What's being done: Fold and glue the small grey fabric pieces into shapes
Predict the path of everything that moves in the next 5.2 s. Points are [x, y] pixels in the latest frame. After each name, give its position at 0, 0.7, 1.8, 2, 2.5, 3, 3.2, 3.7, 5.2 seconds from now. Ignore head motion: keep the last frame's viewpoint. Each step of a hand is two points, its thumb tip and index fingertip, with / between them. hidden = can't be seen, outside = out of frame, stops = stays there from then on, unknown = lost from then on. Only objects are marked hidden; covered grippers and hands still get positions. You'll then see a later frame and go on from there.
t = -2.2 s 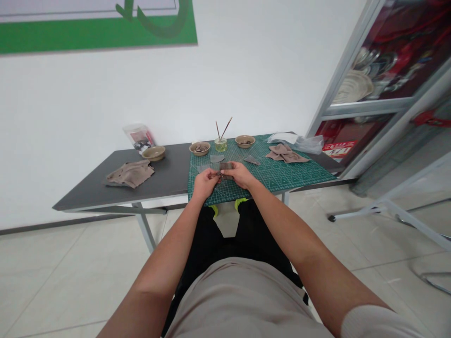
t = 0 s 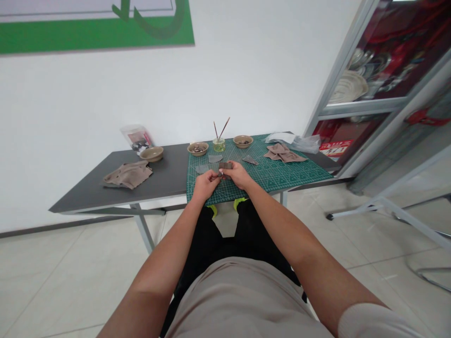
left hand: [221, 177]/[218, 180] [218, 177]/[216, 179] [220, 177]/[218, 180] [218, 176]/[215, 178] [217, 174]/[215, 172] [216, 172]/[215, 167] [215, 172]/[217, 169] [217, 174]/[217, 174] [214, 177]/[213, 178]
right hand: [219, 170]/[225, 168] [219, 172]/[225, 168] [219, 171]/[226, 168] [219, 172]/[225, 169] [221, 166]/[226, 164] [221, 169]/[223, 165] [221, 169]/[223, 166] [219, 170]/[220, 167] [215, 173]/[216, 173]

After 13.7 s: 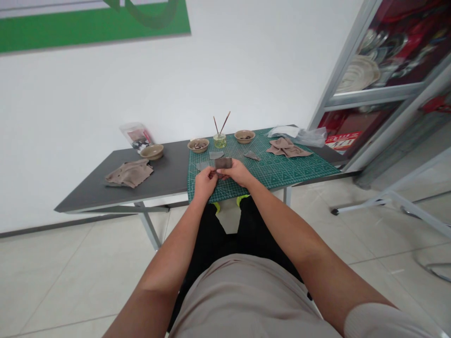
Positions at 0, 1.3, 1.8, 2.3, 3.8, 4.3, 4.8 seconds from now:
right hand: [216, 172]/[218, 166] [216, 172]/[220, 171] [218, 170]/[221, 171] [217, 173]/[219, 174] [218, 171]/[214, 167] [223, 169]/[221, 164] [226, 171]/[219, 168]

